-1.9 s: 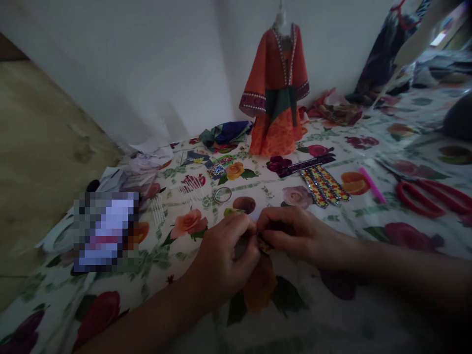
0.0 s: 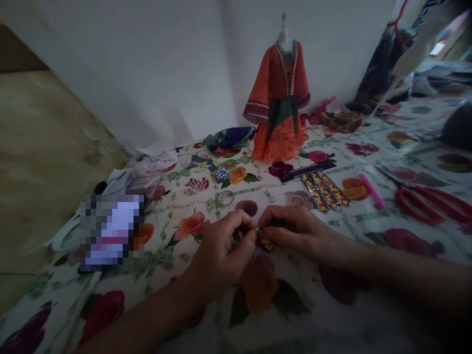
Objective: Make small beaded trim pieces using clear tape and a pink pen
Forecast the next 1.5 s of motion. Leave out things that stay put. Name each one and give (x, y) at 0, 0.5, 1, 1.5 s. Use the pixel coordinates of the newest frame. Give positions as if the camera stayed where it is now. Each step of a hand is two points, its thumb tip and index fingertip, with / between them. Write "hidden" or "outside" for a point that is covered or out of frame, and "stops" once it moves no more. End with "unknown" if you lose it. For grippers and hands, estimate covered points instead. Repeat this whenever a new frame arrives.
small piece of tape: (257, 229) (258, 229) (247, 212) (255, 223)
left hand: (254, 232)/(256, 235) (253, 233)/(257, 237) (244, 214)/(245, 221) (257, 227)/(251, 223)
right hand: (264, 235)/(261, 239) (263, 233)/(264, 236) (261, 222)/(265, 229) (260, 227)/(263, 232)

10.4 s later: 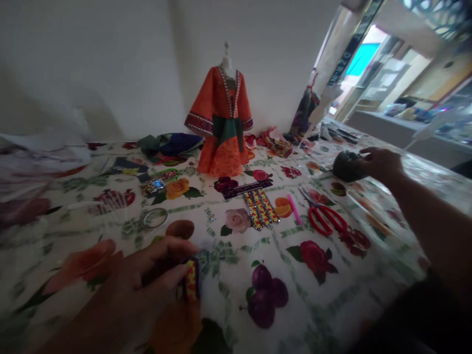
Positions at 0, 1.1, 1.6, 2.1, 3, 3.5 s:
dark-edged multicolored trim strip: hidden (193, 288) (207, 284) (214, 273) stops
pink pen: (294, 208) (294, 208) (299, 213) (295, 199) (232, 200) (231, 203)
right hand: (355, 157)/(360, 154) (294, 201)/(287, 199) (303, 206)/(289, 206) (300, 200)/(292, 197) (221, 213)/(219, 214) (219, 215)/(219, 217)

